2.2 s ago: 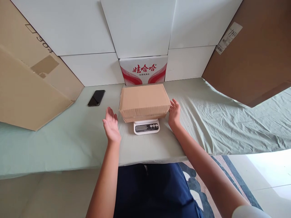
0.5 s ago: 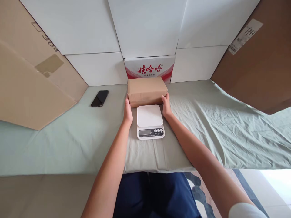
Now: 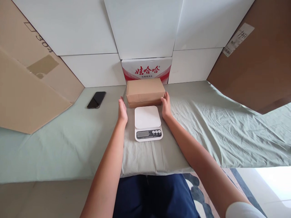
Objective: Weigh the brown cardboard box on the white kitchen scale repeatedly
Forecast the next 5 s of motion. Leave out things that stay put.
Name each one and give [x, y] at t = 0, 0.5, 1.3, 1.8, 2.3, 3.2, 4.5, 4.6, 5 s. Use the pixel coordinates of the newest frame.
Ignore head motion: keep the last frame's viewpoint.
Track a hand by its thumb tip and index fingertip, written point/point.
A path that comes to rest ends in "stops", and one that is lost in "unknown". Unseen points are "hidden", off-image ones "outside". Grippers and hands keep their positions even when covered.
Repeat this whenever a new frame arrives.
small brown cardboard box: [145, 93] [145, 93] [147, 87] [148, 99] [149, 106] stops
left hand: [117, 99]/[123, 94] [120, 98]/[129, 96] [126, 99]/[130, 93] [122, 122]/[125, 106] unknown

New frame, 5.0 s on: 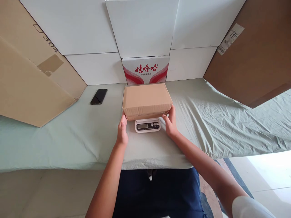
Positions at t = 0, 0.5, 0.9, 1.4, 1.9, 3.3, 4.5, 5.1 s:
small brown cardboard box: [147, 101] [147, 102] [147, 102] [147, 101] [147, 101] [147, 101] [147, 100] [145, 90]
left hand: [121, 122]/[128, 109] [122, 122]/[128, 109] [121, 123]/[126, 109] [121, 122]/[129, 109] [118, 123]/[123, 108] [103, 122]/[115, 108] [126, 115]/[129, 108] [130, 97]/[132, 96]
right hand: [163, 114]/[165, 104] [163, 114]/[166, 104] [164, 114]/[166, 105] [166, 113]/[167, 105] [169, 112]/[171, 105] [189, 107]/[183, 105] [167, 104]/[163, 97] [154, 94]/[159, 84]

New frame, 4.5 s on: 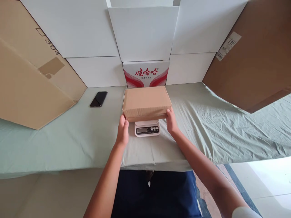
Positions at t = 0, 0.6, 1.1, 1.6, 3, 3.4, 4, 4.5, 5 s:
small brown cardboard box: [147, 104] [145, 93] [145, 93] [145, 93] [148, 92] [144, 88] [149, 105] stops
left hand: [125, 119]/[129, 111] [130, 100]/[132, 98] [133, 102]/[134, 98] [134, 101]/[134, 98] [134, 108]/[131, 94] [127, 101]/[125, 92] [124, 123]/[126, 113] [124, 122]/[125, 112] [122, 122]/[119, 110]
right hand: [167, 108]/[163, 100] [154, 97]/[159, 88] [153, 100]/[158, 91] [154, 100]/[158, 92] [157, 99]/[159, 91] [155, 101]/[160, 89] [161, 119]/[167, 104] [160, 119]/[166, 104] [176, 112]/[181, 101]

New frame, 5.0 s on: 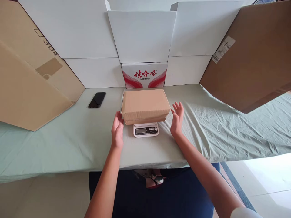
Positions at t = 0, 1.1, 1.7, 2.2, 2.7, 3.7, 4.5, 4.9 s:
small brown cardboard box: [145, 107] [145, 107] [145, 107] [145, 107] [145, 107] [145, 107] [144, 92] [143, 93]
left hand: [121, 123]/[117, 112] [114, 122]/[115, 112] [111, 121]/[116, 110] [111, 122]/[117, 111] [114, 122]/[119, 111] [120, 126]/[123, 114] [125, 97]/[129, 93] [117, 97]/[122, 94]
right hand: [174, 113]/[179, 102] [180, 106]/[178, 102] [182, 106]/[180, 102] [182, 105]/[178, 102] [181, 105]/[177, 102] [162, 115]/[162, 105] [156, 99]/[157, 88] [157, 99]/[161, 89]

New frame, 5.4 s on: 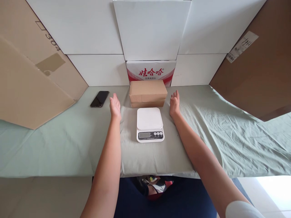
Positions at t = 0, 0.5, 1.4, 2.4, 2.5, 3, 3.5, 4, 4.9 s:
small brown cardboard box: [148, 94] [148, 94] [148, 94] [150, 108] stops
left hand: [108, 96]/[115, 92] [127, 97]/[134, 95] [124, 96]/[132, 95] [116, 129]/[128, 113] [116, 129]/[128, 113] [118, 128]/[129, 113] [118, 128]/[129, 113] [105, 128]/[116, 111] [112, 126]/[122, 112]

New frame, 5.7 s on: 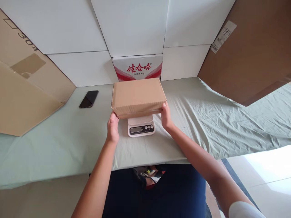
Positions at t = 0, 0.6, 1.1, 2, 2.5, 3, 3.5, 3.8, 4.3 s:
small brown cardboard box: [139, 97] [137, 89] [138, 90] [137, 89] [138, 95] [140, 102] [140, 104] stops
left hand: [110, 117]/[120, 106] [116, 96]/[123, 93] [101, 95]/[108, 89] [113, 94]/[122, 88] [107, 118]/[115, 98] [110, 126]/[115, 105] [110, 127]/[114, 106] [110, 128]/[114, 106] [98, 126]/[104, 106]
right hand: [163, 102]/[158, 93] [153, 90]/[151, 83] [169, 86]/[167, 83] [155, 87]/[151, 82] [162, 101]/[161, 88] [163, 107]/[161, 94] [163, 108]/[161, 96] [163, 108]/[161, 97] [176, 102]/[173, 92]

